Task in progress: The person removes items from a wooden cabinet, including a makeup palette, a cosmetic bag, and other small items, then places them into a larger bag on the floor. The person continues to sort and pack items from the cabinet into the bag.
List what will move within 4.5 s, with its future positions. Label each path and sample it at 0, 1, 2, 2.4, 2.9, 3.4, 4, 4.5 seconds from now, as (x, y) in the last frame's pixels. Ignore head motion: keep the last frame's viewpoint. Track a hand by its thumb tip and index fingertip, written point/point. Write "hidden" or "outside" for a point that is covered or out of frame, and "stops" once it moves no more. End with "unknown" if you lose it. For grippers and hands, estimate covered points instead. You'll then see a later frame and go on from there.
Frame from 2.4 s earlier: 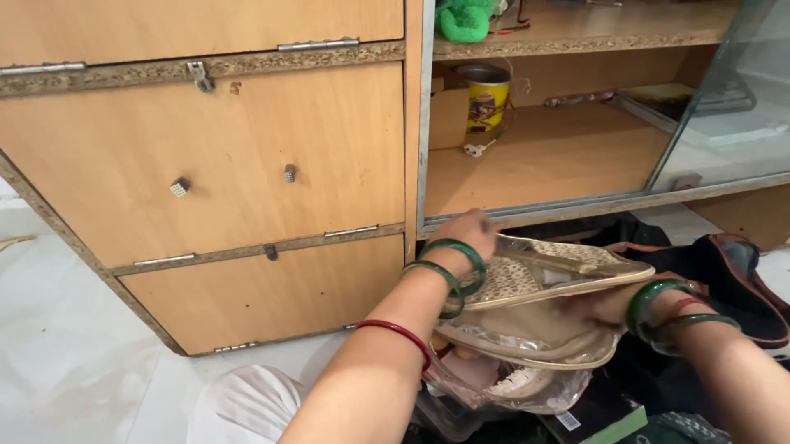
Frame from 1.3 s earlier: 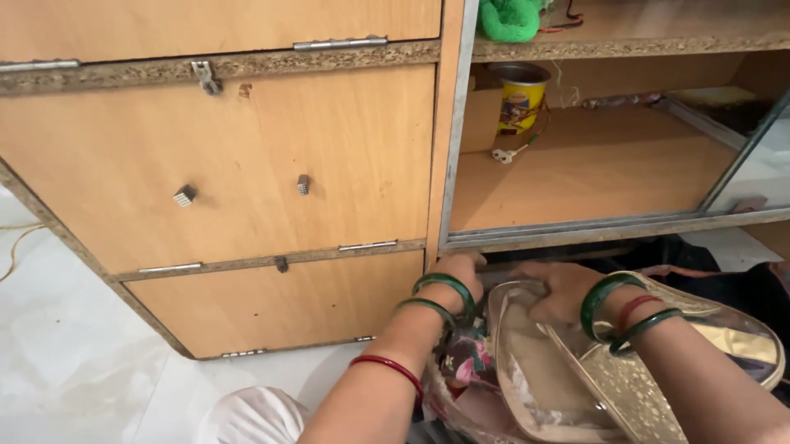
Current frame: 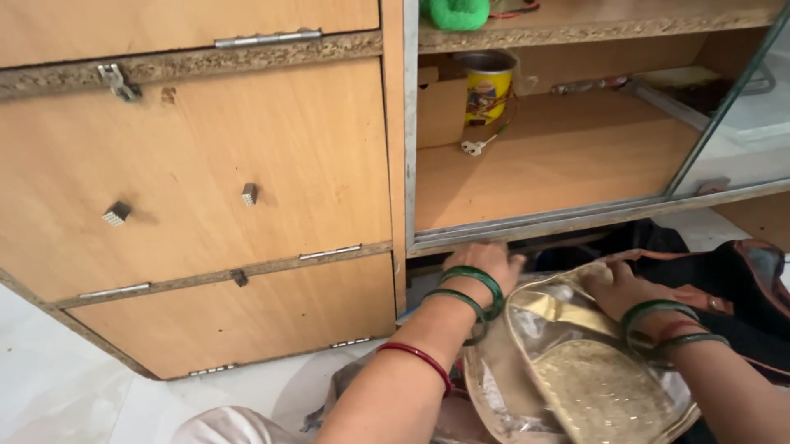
gold and clear cosmetic bag: (580, 364) (481, 349) (476, 349) (476, 350) (474, 347) (480, 346) (477, 344) (478, 328)
left hand: (521, 262)/(501, 259) (580, 313)/(583, 289) (549, 291)/(546, 267) (545, 288)/(545, 270) (550, 298)/(549, 283) (584, 309)/(588, 281) (597, 309)/(602, 293) (595, 358)/(603, 317)
right hand: (579, 269)/(607, 259) (596, 325)/(578, 310) (581, 330)/(564, 315) (578, 323)/(561, 286) (575, 312)/(562, 303) (601, 307)/(601, 295) (610, 365)/(613, 368) (616, 362)/(616, 368)

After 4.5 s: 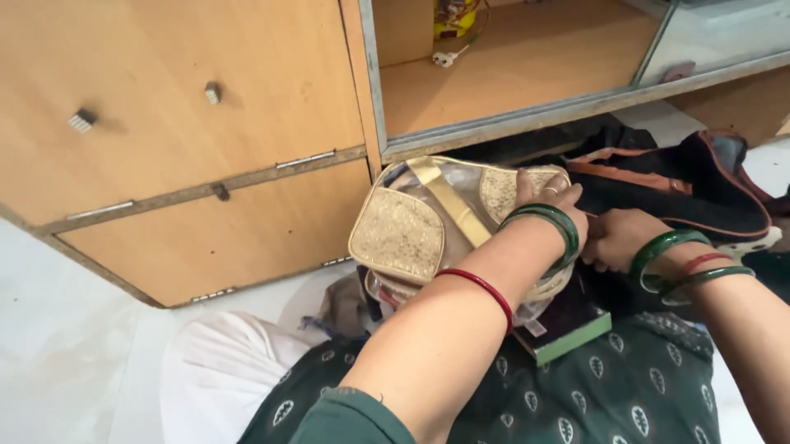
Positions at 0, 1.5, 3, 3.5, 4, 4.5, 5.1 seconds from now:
gold and clear cosmetic bag: (459, 234) (472, 208) (480, 218) (479, 215) (479, 224) (491, 219) (489, 213)
left hand: (567, 245)/(576, 209) (564, 225)/(580, 201) (474, 257)/(454, 235) (451, 251)/(436, 237) (374, 235)/(373, 228) (379, 228)/(376, 219) (371, 215)/(368, 205)
right hand: (588, 249)/(589, 257) (576, 222)/(577, 220) (550, 240)/(569, 226) (492, 248)/(506, 234) (477, 285)/(511, 267) (407, 233)/(419, 222) (374, 240)/(394, 214)

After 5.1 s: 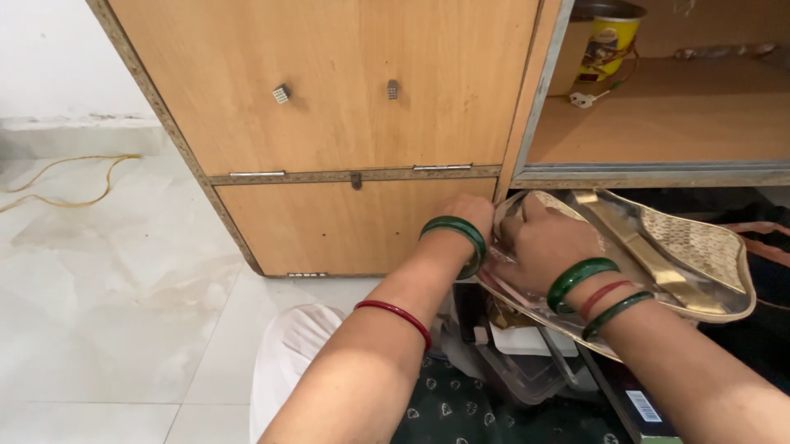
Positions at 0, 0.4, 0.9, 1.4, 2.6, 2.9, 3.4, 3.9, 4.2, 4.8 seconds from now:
gold and clear cosmetic bag: (617, 265) (630, 266) (631, 273) (639, 292) (612, 279) (612, 281) (620, 275) (644, 255) (625, 273) (659, 266)
left hand: (481, 238)/(478, 227) (501, 255)/(504, 237) (506, 230)/(504, 227) (524, 216)/(523, 219) (552, 252)/(518, 262) (556, 252)/(516, 260) (566, 248)/(545, 248) (551, 242)/(534, 243) (547, 237)/(530, 238) (557, 231)/(547, 230)
right hand: (491, 263)/(513, 243) (499, 267)/(515, 252) (541, 288)/(534, 279) (550, 344)/(559, 338) (644, 270)/(717, 237) (702, 278)/(701, 257) (692, 268)/(722, 284) (759, 261)/(782, 234) (724, 277)/(744, 257) (772, 275)/outside

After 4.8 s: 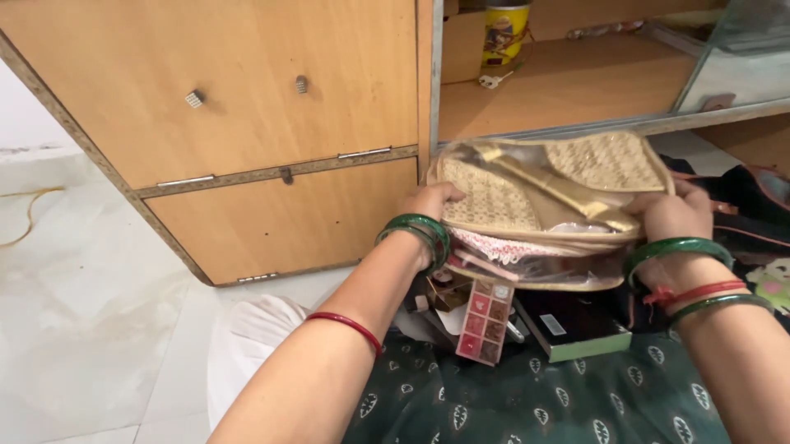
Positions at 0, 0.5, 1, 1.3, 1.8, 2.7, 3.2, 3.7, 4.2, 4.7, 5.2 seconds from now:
gold and clear cosmetic bag: (549, 207) (653, 240) (635, 242) (616, 237) (604, 245) (623, 247) (626, 246) (613, 235) (629, 243) (618, 246) (621, 243)
pink makeup palette: (485, 322) (485, 322) (485, 322) (485, 322) (476, 324) (667, 262) (631, 261) (643, 283) (640, 340) (591, 210) hidden
left hand: (459, 189)/(456, 192) (570, 213)/(554, 210) (523, 234)/(517, 240) (500, 237)/(495, 239) (440, 248)/(439, 242) (587, 298)/(578, 236) (585, 306)/(582, 239) (569, 258)/(578, 248) (540, 169)/(535, 159) (537, 177)/(529, 169) (541, 219)/(541, 221)
right hand: (633, 199)/(654, 172) (752, 228)/outside (521, 264)/(519, 257) (492, 277)/(484, 255) (482, 303)/(481, 281) (660, 225)/(637, 223) (657, 218)/(632, 220) (645, 234)/(625, 240) (633, 279)/(604, 288) (632, 190)/(635, 175) (549, 301)/(534, 312)

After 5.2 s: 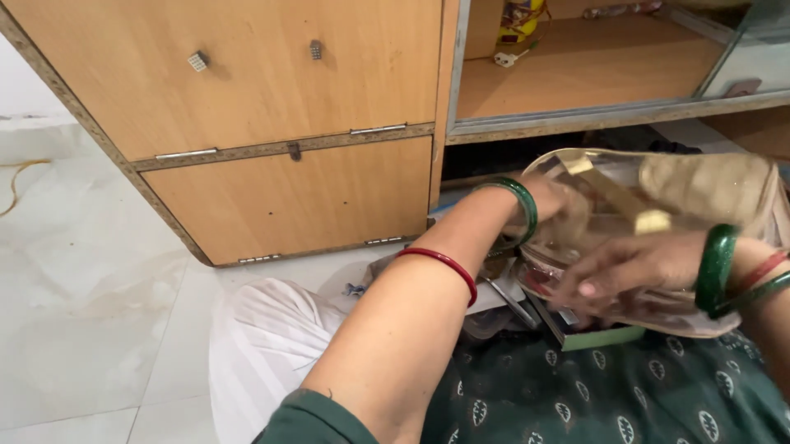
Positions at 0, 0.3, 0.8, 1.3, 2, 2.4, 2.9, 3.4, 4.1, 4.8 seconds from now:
gold and clear cosmetic bag: (648, 234) (623, 231) (623, 231) (623, 231) (623, 231) (649, 235) (666, 236) (635, 226) (653, 195) (649, 231)
flat black case with white tabs: (426, 261) (425, 261) (424, 261) (426, 254) (449, 181) (509, 195) (560, 244) (658, 258) (658, 305) (663, 184)
small gold box with a woman's face: (475, 255) (475, 255) (450, 252) (459, 250) (471, 274) stops
left hand: (570, 206)/(567, 208) (509, 229)/(504, 226) (416, 250)/(413, 242) (443, 236)/(432, 238) (450, 162)/(443, 160) (487, 155)/(482, 161) (530, 174)/(521, 191) (591, 298)/(573, 245) (572, 131)/(561, 135) (584, 160)/(583, 149)
right hand: (581, 294)/(559, 303) (508, 239)/(492, 249) (433, 275)/(421, 218) (454, 269)/(454, 228) (466, 237)/(486, 218) (543, 168)/(582, 143) (545, 223)/(532, 226) (659, 226)/(653, 228) (656, 254)/(641, 245) (639, 186)/(648, 186)

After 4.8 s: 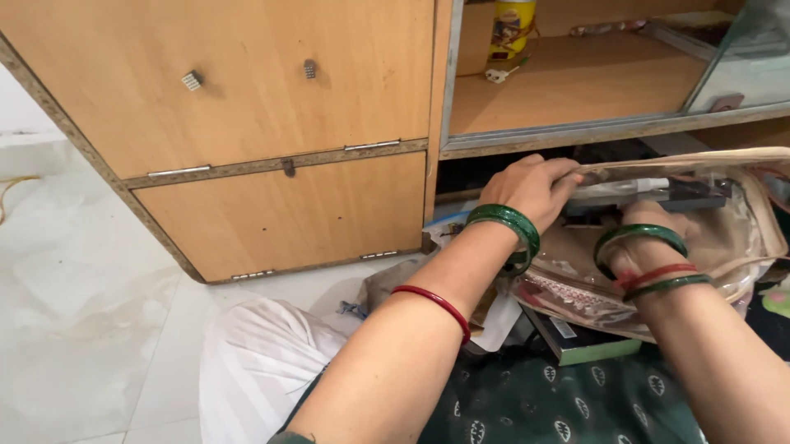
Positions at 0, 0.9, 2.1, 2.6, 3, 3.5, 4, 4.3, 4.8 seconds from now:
gold and clear cosmetic bag: (642, 247) (635, 243) (633, 246) (633, 246) (633, 246) (633, 246) (622, 255) (620, 257) (631, 235)
superhero print zip pouch: (447, 228) hidden (486, 216) (480, 220) (485, 216) (519, 255) (665, 225) (682, 246) (651, 291)
left hand: (576, 176)/(574, 165) (525, 194)/(528, 202) (472, 245)/(447, 218) (460, 229)/(464, 222) (455, 179)/(456, 182) (533, 143)/(545, 153) (594, 317)/(591, 239) (592, 250)/(598, 228) (588, 135)/(572, 128)
right hand: (630, 199)/(639, 200) (541, 211)/(537, 208) (512, 222)/(516, 192) (512, 227)/(515, 197) (509, 247)/(509, 182) (536, 220)/(512, 210) (667, 180)/(640, 191) (685, 207)/(657, 216) (639, 250)/(619, 249)

